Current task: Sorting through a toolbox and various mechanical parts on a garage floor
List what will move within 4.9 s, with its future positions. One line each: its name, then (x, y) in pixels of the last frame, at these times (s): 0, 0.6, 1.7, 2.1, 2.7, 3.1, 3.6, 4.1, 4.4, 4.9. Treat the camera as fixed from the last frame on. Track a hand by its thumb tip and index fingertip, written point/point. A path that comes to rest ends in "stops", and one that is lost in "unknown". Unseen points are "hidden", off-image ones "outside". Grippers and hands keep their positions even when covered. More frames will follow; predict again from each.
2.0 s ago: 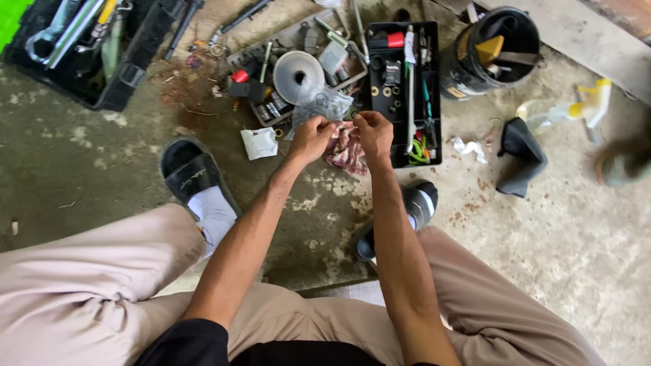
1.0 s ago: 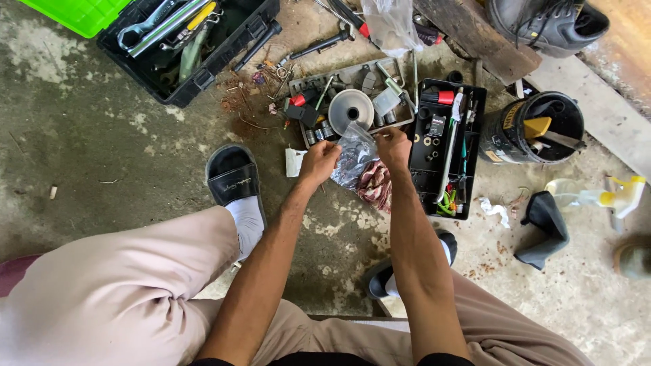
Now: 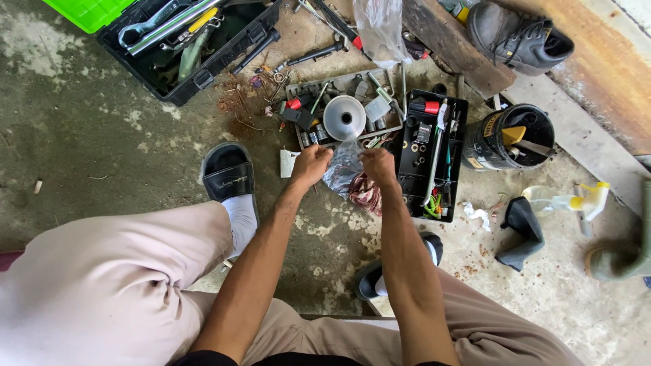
small zip bag of O-rings: (343, 168) (347, 146) (351, 138) stops
large clear plastic bag: (380, 29) (380, 29) outside outside outside (429, 31) (430, 36) (431, 59) stops
steel socket extension bar: hidden hidden outside outside outside hidden hidden hidden hidden (283, 32)
small spark plug: hidden hidden hidden hidden (385, 6) (385, 6) (385, 6) (385, 6) (377, 7) (370, 8)
black brush with red collar: (354, 40) (354, 40) (354, 40) (354, 40) (354, 40) (346, 68) (349, 59) (351, 51) (349, 48) (343, 51)
left hand: (331, 152)/(331, 155) (327, 145)/(325, 149) (311, 26)/(312, 27) (311, 20)/outside (319, 20)/(325, 11) (312, 40)/(316, 39) (313, 26)/(323, 30) (320, 15)/(310, 5) (311, 16)/(307, 0) (356, 4)/outside
right hand: (358, 158)/(358, 153) (369, 133)/(368, 127) (366, 56)/(363, 54) (388, 56)/(383, 44) (430, 42)/(442, 28) (453, 73)/(452, 75) (430, 35)/(424, 28) (381, 44)/(381, 26) (375, 41)/(374, 37) (370, 40)/(364, 29)

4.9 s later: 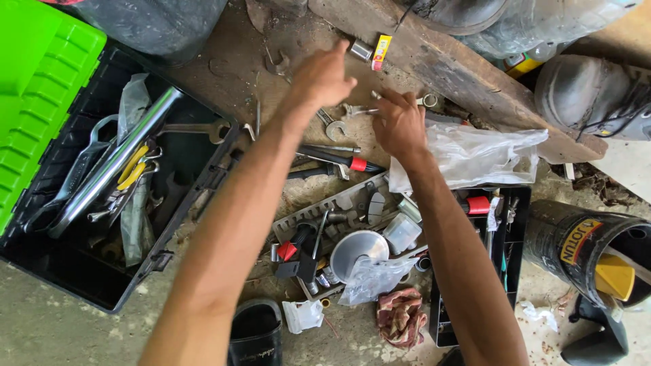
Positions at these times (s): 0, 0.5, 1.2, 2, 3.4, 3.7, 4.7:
chrome socket: (361, 50) (365, 55) (319, 146) (323, 136) stops
thin metal wire: hidden hidden hidden (344, 147) (373, 134) (345, 156) hidden
small spark plug: (377, 96) hidden hidden hidden (382, 120) (382, 120) hidden
left hand: (355, 82)/(345, 46) (362, 63)/(359, 65) (321, 138)/(312, 130) (317, 133)/(314, 122) (333, 125)/(309, 130) (289, 160)/(267, 172) (470, 283)/(432, 289)
right hand: (380, 118)/(369, 102) (393, 136)/(386, 132) (376, 130)/(385, 129) (369, 152)/(371, 150) (416, 150)/(418, 153) (403, 161)/(398, 158) (458, 281)/(454, 270)

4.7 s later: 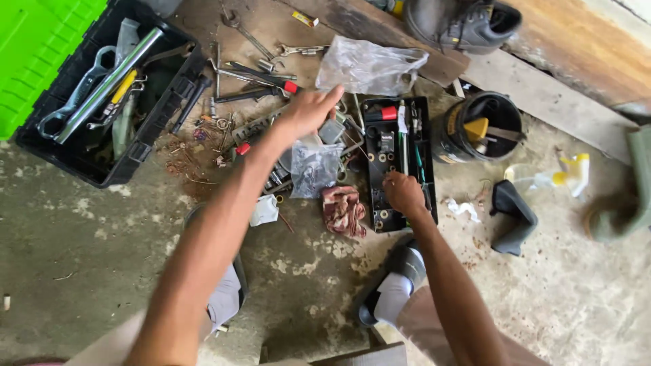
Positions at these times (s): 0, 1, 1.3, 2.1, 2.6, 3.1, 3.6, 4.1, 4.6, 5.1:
red and white rag: (344, 210) (369, 179) (380, 177) (369, 157) (373, 165) (344, 168) (359, 164) (358, 170) (362, 171) (357, 191)
black rubber O-ring: hidden hidden hidden hidden (326, 149) (329, 155) (346, 153) (341, 162) (325, 139) hidden
left hand: (341, 92)/(333, 127) (358, 175)/(358, 168) (370, 181)/(363, 170) (354, 166)/(356, 154) (318, 153)/(314, 133) (326, 154)/(324, 155) (345, 162)/(341, 159) (341, 172)/(334, 167) (318, 145)/(314, 146) (329, 150)/(334, 160)
right hand: (388, 184)/(385, 177) (358, 186)/(362, 189) (377, 174)/(374, 180) (365, 148)/(363, 160) (384, 130)/(367, 143) (324, 173)/(328, 156) (353, 151)/(350, 159) (344, 159)/(353, 154) (374, 150)/(361, 142) (342, 168)/(349, 191)

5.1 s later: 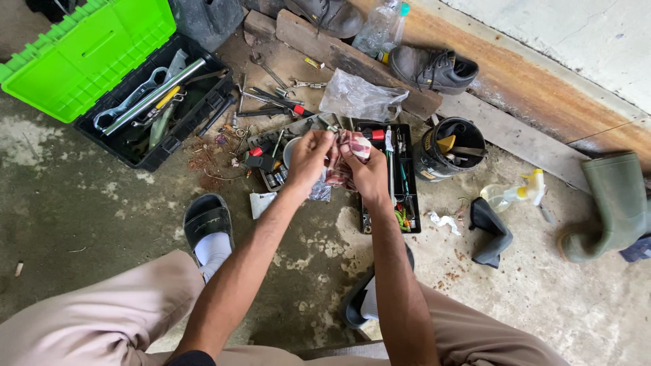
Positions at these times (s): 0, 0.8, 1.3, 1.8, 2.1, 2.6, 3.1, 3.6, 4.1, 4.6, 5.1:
small zip bag of O-rings: (319, 186) (319, 186) (319, 186) (319, 186) (319, 186) (319, 186) (317, 160) (332, 158) (341, 161) (321, 147) (327, 148)
red and white rag: (347, 156) (358, 154) (350, 163) (346, 172) (348, 198) (337, 218) stops
black rubber O-ring: hidden hidden (333, 142) (314, 149) (305, 153) (327, 170) (342, 158) (358, 144) (362, 149) hidden hidden
left hand: (328, 133)/(331, 143) (356, 154)/(356, 155) (328, 150)/(329, 147) (319, 170)/(321, 168) (294, 153)/(293, 155) (321, 172)/(317, 172) (318, 175)/(313, 151) (325, 171)/(327, 170) (336, 173)/(337, 167) (326, 150)/(325, 143) (319, 147)/(322, 135)
right hand: (336, 139)/(341, 158) (354, 141)/(349, 144) (342, 161)/(348, 155) (337, 175)/(334, 168) (336, 199)/(343, 190) (331, 174)/(332, 168) (353, 189)/(349, 188) (363, 146)/(363, 141) (365, 154)/(366, 149) (357, 150)/(360, 147) (371, 139)/(372, 136)

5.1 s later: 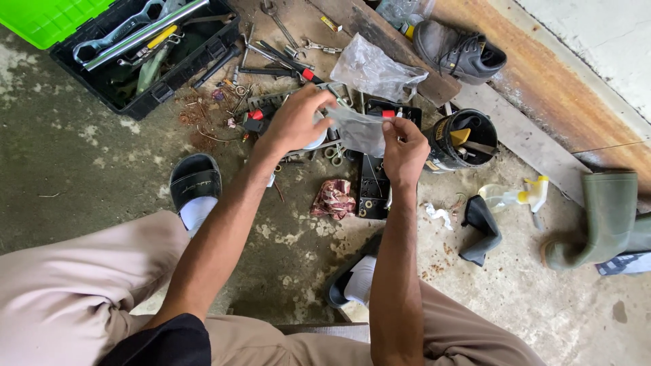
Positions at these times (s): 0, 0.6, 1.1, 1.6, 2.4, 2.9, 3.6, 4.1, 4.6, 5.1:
small zip bag of O-rings: (358, 132) (358, 143) (361, 141) (365, 142) (361, 143) (360, 141) (350, 147) (361, 160) (345, 151) (340, 158)
left hand: (329, 122)/(335, 109) (356, 130)/(357, 126) (352, 128)/(351, 123) (357, 132)/(359, 130) (343, 132)/(345, 127) (345, 127)/(330, 131) (352, 123)/(340, 129) (349, 186)/(343, 169) (325, 151)/(322, 149) (328, 166)/(322, 151)
right hand: (387, 122)/(388, 119) (366, 126)/(368, 126) (377, 125)/(379, 126) (368, 130)/(369, 128) (382, 132)/(382, 132) (385, 130)/(385, 129) (364, 137)/(363, 133) (381, 141)/(376, 139) (357, 153)/(359, 150) (356, 157)/(357, 152)

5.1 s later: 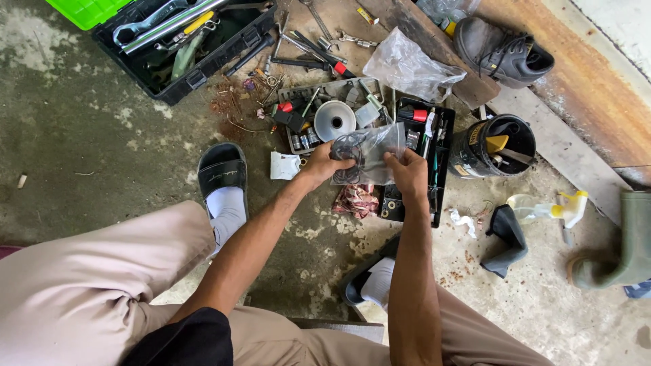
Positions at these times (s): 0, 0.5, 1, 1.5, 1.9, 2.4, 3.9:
small zip bag of O-rings: (368, 155) (407, 162) (388, 162) (385, 170) (395, 168) stops
round silver pulley disc: (335, 121) (335, 121) (334, 116) (337, 110) (335, 106) (329, 91) (319, 123)
left hand: (355, 162)/(350, 146) (325, 150)/(315, 146) (332, 133)/(314, 123) (331, 134)/(312, 124) (332, 136)/(316, 126) (298, 109)/(285, 104) (269, 120)/(271, 113)
right hand: (386, 155)/(387, 150) (413, 163)/(412, 160) (400, 160)/(398, 156) (412, 159)/(424, 153) (359, 145)/(374, 134) (315, 141)/(340, 106) (313, 177)/(335, 139)

